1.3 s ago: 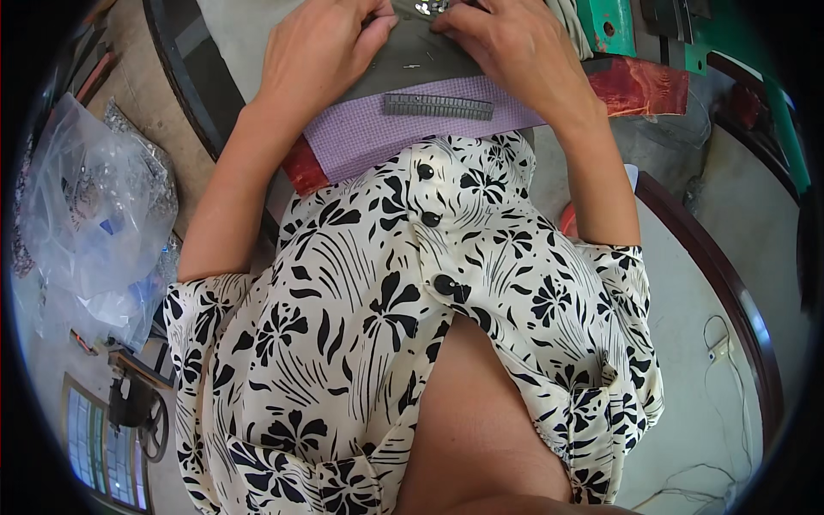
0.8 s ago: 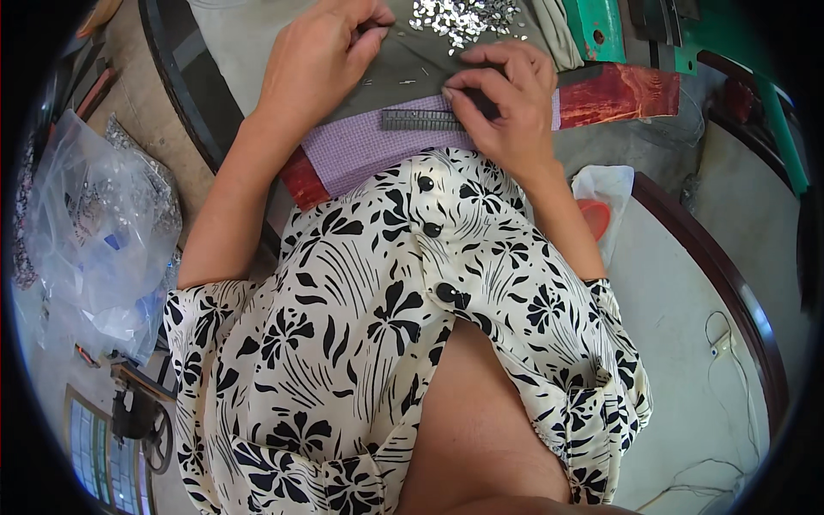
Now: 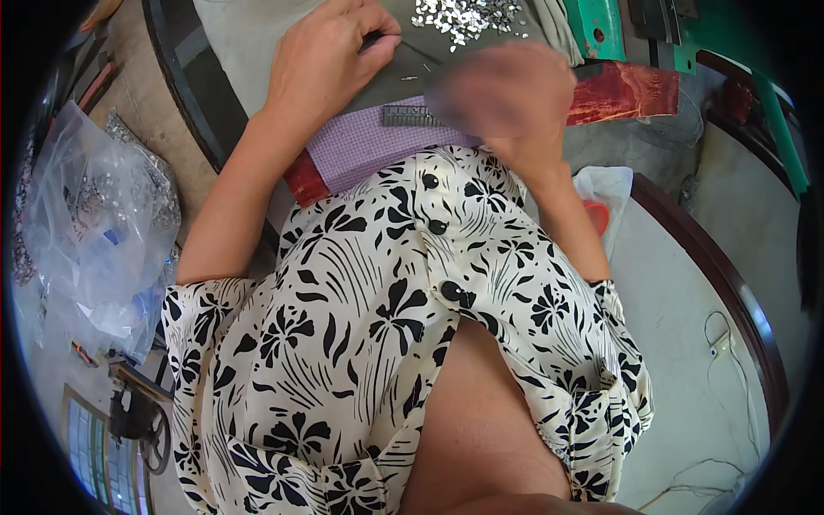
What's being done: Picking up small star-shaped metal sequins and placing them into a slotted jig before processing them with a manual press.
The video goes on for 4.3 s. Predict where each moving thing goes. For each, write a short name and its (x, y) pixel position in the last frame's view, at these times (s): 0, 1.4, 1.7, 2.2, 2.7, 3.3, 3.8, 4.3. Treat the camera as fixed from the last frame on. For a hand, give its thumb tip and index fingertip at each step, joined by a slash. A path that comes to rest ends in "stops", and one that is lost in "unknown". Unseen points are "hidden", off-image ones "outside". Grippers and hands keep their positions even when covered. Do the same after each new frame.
left hand: (385, 41)/(383, 30) (388, 125)/(386, 106) (389, 124)/(387, 106) (399, 43)/(399, 32) (410, 34)/(408, 24) (388, 52)/(385, 43) (374, 94)/(371, 81) (393, 122)/(391, 112)
right hand: (452, 92)/(456, 79) (425, 123)/(428, 115) (430, 124)/(427, 114) (461, 58)/(464, 49) (465, 80)/(474, 70) (458, 93)/(461, 81) (437, 23)/(442, 14) (427, 32)/(437, 23)

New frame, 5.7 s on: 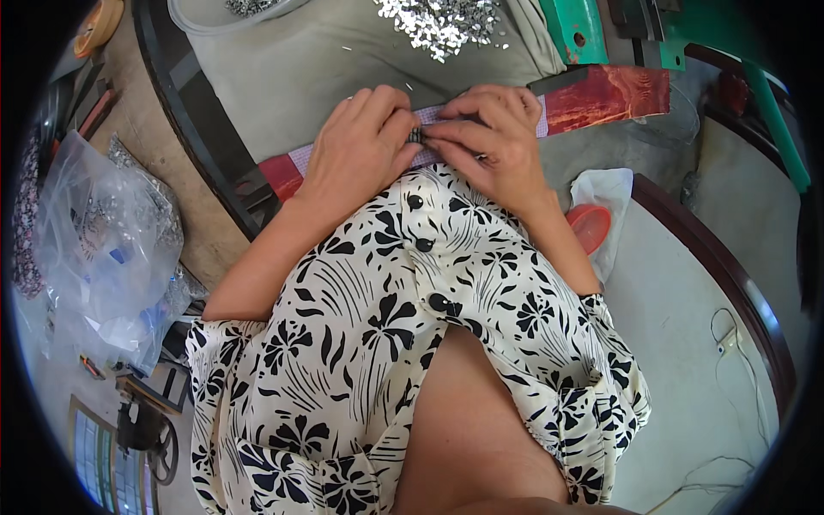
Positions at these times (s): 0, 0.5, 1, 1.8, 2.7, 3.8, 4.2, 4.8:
left hand: (409, 152)/(407, 125) (382, 77)/(381, 59) (389, 48)/(380, 39) (389, 56)/(383, 46) (363, 56)/(375, 47) (401, 63)/(391, 58) (403, 68)/(396, 59) (406, 135)/(402, 127)
right hand: (442, 140)/(437, 126) (423, 55)/(423, 43) (420, 56)/(427, 46) (435, 83)/(441, 74) (443, 92)/(441, 80) (453, 126)/(455, 117) (456, 82)/(454, 73) (427, 58)/(436, 51)

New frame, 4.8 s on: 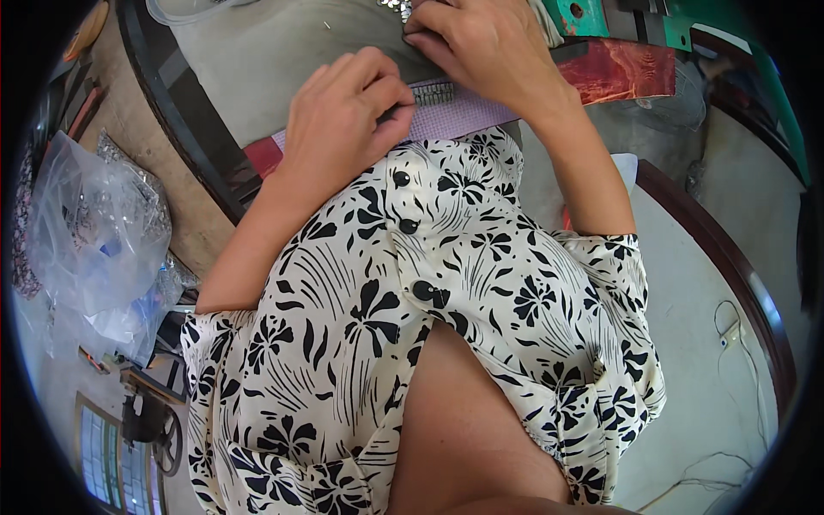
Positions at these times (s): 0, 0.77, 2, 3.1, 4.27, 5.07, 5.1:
slotted gray metal jig: (417, 95) (414, 97) (420, 95) (402, 99) (415, 95) (398, 101) (398, 101)
left hand: (399, 110)/(395, 101) (394, 108)/(386, 99) (396, 107)/(389, 100) (392, 110)/(387, 94) (397, 110)/(394, 93) (330, 85)/(323, 72) (333, 83)/(325, 72)
right hand: (420, 29)/(428, 21) (445, 97)/(442, 84) (455, 97)/(454, 85) (430, 104)/(424, 93) (450, 90)/(449, 79) (418, 69)/(423, 61) (415, 69)/(420, 61)

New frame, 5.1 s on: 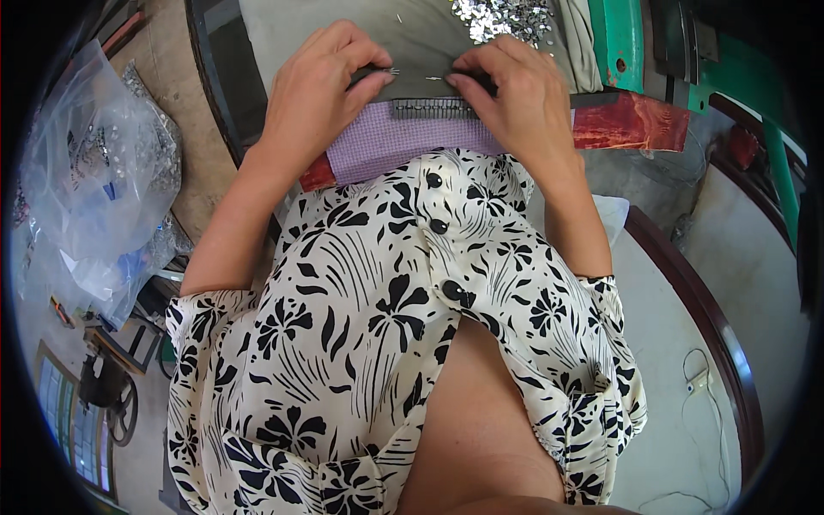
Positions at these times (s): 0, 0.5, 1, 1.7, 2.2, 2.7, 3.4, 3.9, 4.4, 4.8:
left hand: (380, 76)/(376, 63) (379, 82)/(373, 73) (420, 1)/outside (420, 75)/(426, 58) (437, 101)/(430, 77) (414, 129)/(416, 114) (413, 122)/(420, 100) (415, 34)/(412, 14) outside outside
right hand: (460, 81)/(467, 75) (443, 83)/(448, 76) (451, 89)/(445, 82) (460, 88)/(469, 79) outside outside outside outside outside outside

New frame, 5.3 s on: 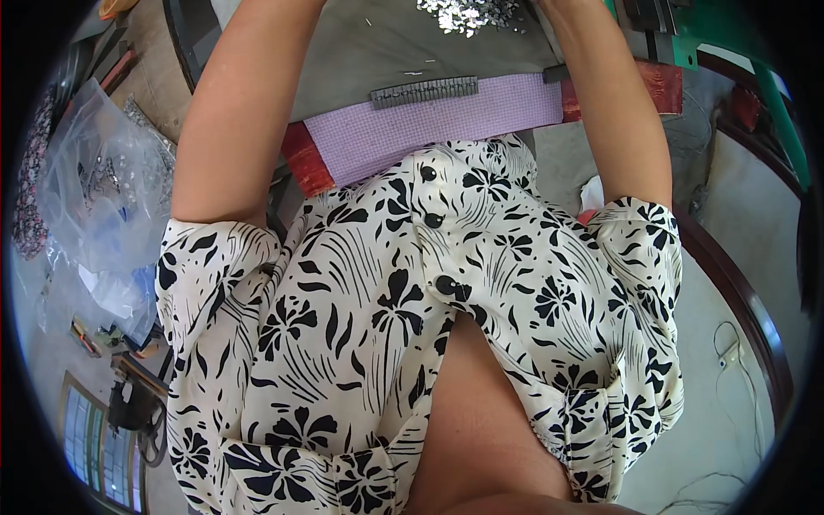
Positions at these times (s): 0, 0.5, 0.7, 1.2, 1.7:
left hand: outside outside outside outside (394, 108)/(390, 94)
right hand: outside outside outside outside (404, 32)/(425, 29)

